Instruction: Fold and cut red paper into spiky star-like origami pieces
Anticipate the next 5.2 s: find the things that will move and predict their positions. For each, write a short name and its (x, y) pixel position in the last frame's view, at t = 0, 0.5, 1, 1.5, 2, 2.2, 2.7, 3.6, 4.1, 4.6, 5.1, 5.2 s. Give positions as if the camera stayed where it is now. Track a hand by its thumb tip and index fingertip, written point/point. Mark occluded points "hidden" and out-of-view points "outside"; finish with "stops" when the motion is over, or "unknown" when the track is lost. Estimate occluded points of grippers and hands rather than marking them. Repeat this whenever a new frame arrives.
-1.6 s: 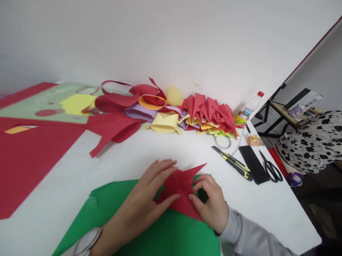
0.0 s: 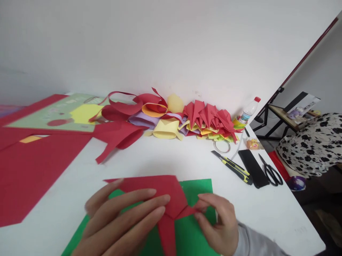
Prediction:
red origami star: (167, 198) (194, 192) (194, 194) (193, 192) stops
left hand: (146, 214)/(169, 203) (184, 172)/(202, 173) (184, 237)/(199, 199) (183, 230)/(191, 199) (191, 246)/(190, 210) (192, 245)/(190, 214) (194, 243)/(191, 214) (186, 215)/(191, 210) (182, 209)/(186, 212) (182, 212)/(185, 219) (189, 219)/(196, 213) (191, 217)/(192, 217)
right hand: (199, 213)/(198, 199) (193, 194)/(195, 206) (202, 198)/(201, 195) (198, 206)/(199, 201) (197, 209)/(191, 203) (196, 211)/(191, 204) (193, 237)/(191, 203) (194, 211)/(194, 206) (199, 197)/(198, 199) (207, 190)/(203, 194) stops

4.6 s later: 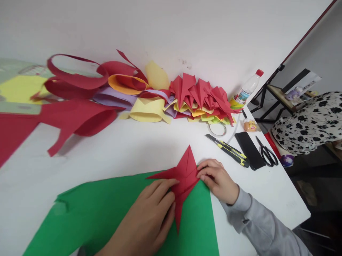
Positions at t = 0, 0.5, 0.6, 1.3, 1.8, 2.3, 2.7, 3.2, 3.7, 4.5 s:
left hand: (172, 202)/(177, 207) (181, 208)/(188, 201) (182, 206)/(185, 205) (166, 201)/(176, 202) (170, 197)/(174, 198) (170, 191)/(169, 202) (169, 190)/(167, 200) (169, 187)/(166, 197) (171, 206)/(191, 199) (185, 181)/(183, 192)
right hand: (201, 176)/(196, 180) (199, 178)/(197, 180) (199, 178)/(197, 180) (193, 184)/(196, 181) (194, 185)/(196, 182) (194, 185)/(192, 183) stops

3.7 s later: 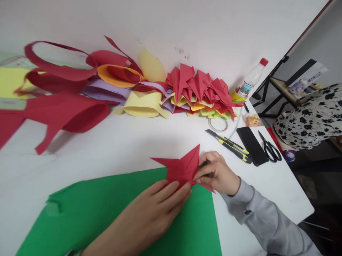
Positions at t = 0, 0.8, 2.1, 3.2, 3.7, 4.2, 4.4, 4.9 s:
left hand: (172, 204)/(192, 196) (186, 179)/(183, 190) (183, 180)/(182, 190) (175, 183)/(192, 187) (170, 188)/(185, 193) (171, 200)/(188, 193) (176, 200)/(191, 191) (169, 203)/(183, 196)

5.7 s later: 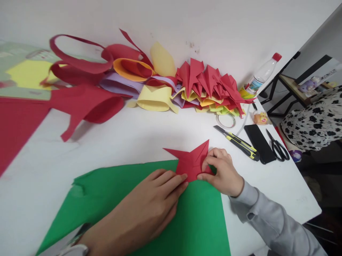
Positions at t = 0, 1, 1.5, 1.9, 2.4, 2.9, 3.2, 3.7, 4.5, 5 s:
left hand: (182, 196)/(191, 188) (190, 189)/(195, 178) (166, 196)/(183, 186) (185, 183)/(185, 168) (180, 194)/(190, 192) (183, 193)/(187, 196) (178, 188)/(178, 193) (178, 177)/(175, 186) (176, 192)/(192, 183) (176, 194)/(192, 182)
right hand: (196, 176)/(203, 172) (198, 177)/(203, 173) (199, 176)/(204, 172) (200, 168)/(203, 169) (200, 175)/(202, 172) stops

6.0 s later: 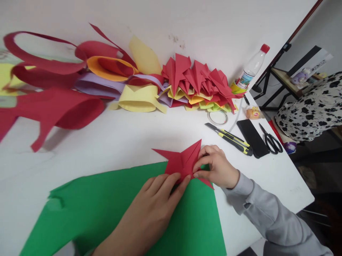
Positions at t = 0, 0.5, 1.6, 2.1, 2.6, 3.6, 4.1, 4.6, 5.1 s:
left hand: (169, 194)/(188, 179) (168, 195)/(190, 181) (172, 193)/(174, 196) unknown

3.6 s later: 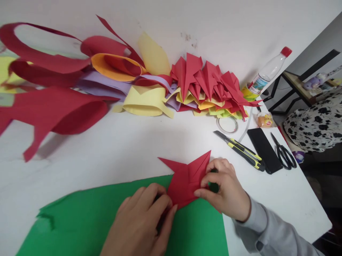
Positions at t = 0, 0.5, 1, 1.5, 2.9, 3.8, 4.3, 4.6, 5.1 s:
left hand: (173, 206)/(171, 215) (173, 204)/(170, 217) (164, 214)/(184, 203) (168, 218)/(192, 202) (175, 217)/(190, 207) (159, 240)/(174, 222) (132, 245)/(161, 225) (179, 221)/(191, 196) (184, 225)/(188, 202)

